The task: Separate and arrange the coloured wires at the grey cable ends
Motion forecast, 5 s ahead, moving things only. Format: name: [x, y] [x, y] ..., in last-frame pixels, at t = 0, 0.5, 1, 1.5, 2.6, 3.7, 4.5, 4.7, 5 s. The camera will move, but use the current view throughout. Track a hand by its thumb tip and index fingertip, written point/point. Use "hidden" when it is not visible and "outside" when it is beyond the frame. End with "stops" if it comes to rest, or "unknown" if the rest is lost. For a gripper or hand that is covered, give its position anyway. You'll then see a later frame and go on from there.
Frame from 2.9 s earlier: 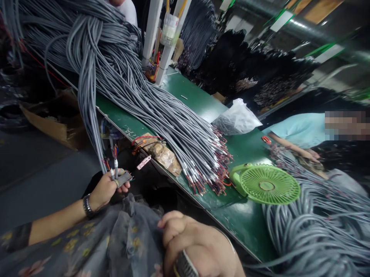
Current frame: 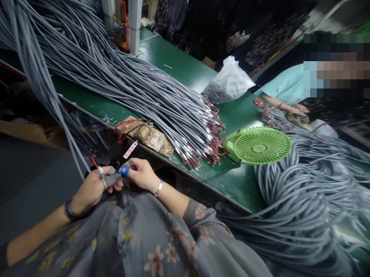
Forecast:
left hand: [126, 177]/[119, 182] [121, 173]/[116, 177] [123, 178]/[119, 182] [123, 175]/[118, 179] [121, 172]/[116, 175] [121, 171]/[113, 174] [127, 170]/[119, 174] [126, 174]/[117, 179] [125, 171]/[118, 176]
right hand: [112, 172]/[123, 172] [116, 172]/[125, 170] [113, 170]/[123, 170] [113, 168]/[122, 168] [113, 167]/[123, 168] [130, 143]/[125, 155] [133, 138]/[124, 149] [134, 137]/[124, 151] [131, 142]/[125, 150]

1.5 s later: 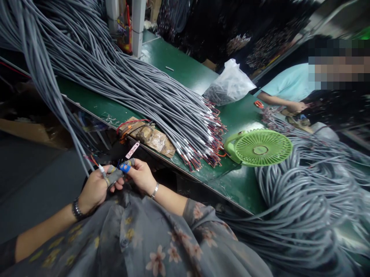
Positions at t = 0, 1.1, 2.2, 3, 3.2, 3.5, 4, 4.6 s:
right hand: [115, 167]/[124, 168] [115, 167]/[124, 168] [132, 143]/[127, 155] [135, 138]/[126, 149] [136, 138]/[126, 151] [133, 142]/[127, 150] [136, 137]/[127, 151] [136, 140]/[127, 150]

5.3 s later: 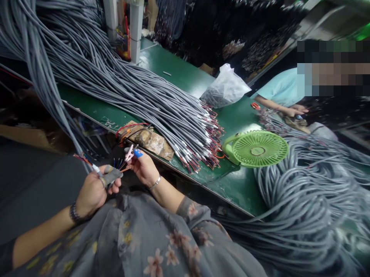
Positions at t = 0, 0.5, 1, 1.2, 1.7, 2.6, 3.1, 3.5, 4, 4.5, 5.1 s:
grey cables with coloured wire ends: [83, 158] [87, 158] [86, 156] [84, 155] [85, 154] [85, 154] [85, 154] [84, 158] [87, 164] [89, 164] [83, 155]
left hand: [123, 174]/[115, 180] [125, 171]/[118, 174] [125, 172]/[117, 178] [124, 173]/[116, 176] [123, 170]/[118, 173] [122, 170]/[118, 172] [123, 170]/[117, 172] [120, 175]/[114, 178] [128, 181]/[122, 186] [130, 179]/[123, 185] [119, 171]/[113, 173]
right hand: [131, 146]/[128, 154] [134, 140]/[125, 150] [134, 141]/[126, 152] [132, 145]/[128, 152] [136, 144]/[125, 152] [132, 142]/[126, 153] [133, 143]/[125, 150] [129, 154]/[124, 164] [120, 173]/[123, 171] [116, 172]/[123, 171] [122, 166]/[128, 168]

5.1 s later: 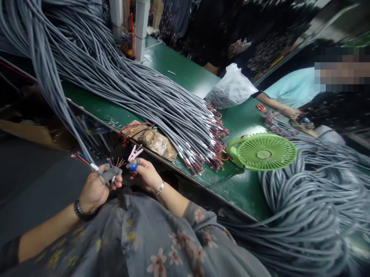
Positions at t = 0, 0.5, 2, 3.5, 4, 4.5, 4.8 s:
left hand: [122, 170]/[115, 172] [127, 174]/[120, 179] [129, 170]/[121, 173] [130, 170]/[122, 174] [122, 171]/[116, 172] [125, 169]/[121, 170] [123, 171]/[118, 173]
right hand: [125, 165]/[130, 167] [116, 164]/[126, 169] [138, 140]/[129, 154] [137, 139]/[129, 150] [136, 143]/[132, 152] [135, 144]/[131, 152] [135, 148]/[129, 159]

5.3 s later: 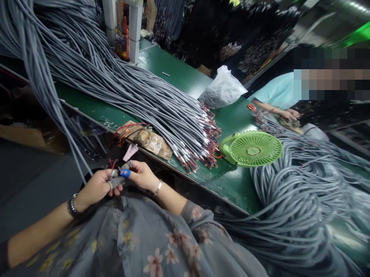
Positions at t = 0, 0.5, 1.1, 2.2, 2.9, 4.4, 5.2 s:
grey cables with coloured wire ends: [82, 163] [86, 163] [83, 156] [87, 157] stops
left hand: [126, 183]/[121, 186] [127, 176]/[120, 179] [118, 169]/[113, 172] [123, 167]/[118, 172] [119, 168]/[116, 167] [122, 174]/[117, 179] [120, 171]/[117, 175]
right hand: [116, 176]/[123, 172] [114, 168]/[122, 168] [113, 167]/[122, 168] [128, 148]/[128, 152] [131, 142]/[125, 153] [115, 167]/[119, 169] [131, 146]/[127, 158]

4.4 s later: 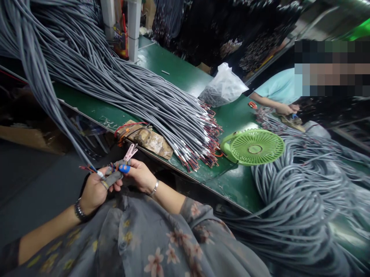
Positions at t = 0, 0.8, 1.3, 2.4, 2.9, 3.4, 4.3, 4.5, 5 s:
grey cables with coloured wire ends: [86, 160] [87, 160] [89, 157] [92, 167] [85, 174] [85, 168] stops
left hand: [122, 174]/[118, 179] [121, 170]/[118, 175] [123, 167]/[120, 170] [128, 171]/[130, 173] [131, 185]/[132, 182] [131, 182]/[128, 181] [127, 177]/[122, 179] stops
right hand: [116, 167]/[120, 168] [131, 145]/[128, 157] [131, 141]/[126, 149] [136, 165]/[135, 172] [123, 177]/[129, 175] [123, 176]/[131, 170] [117, 172]/[123, 169] [117, 169]/[125, 168] [116, 169]/[125, 169]

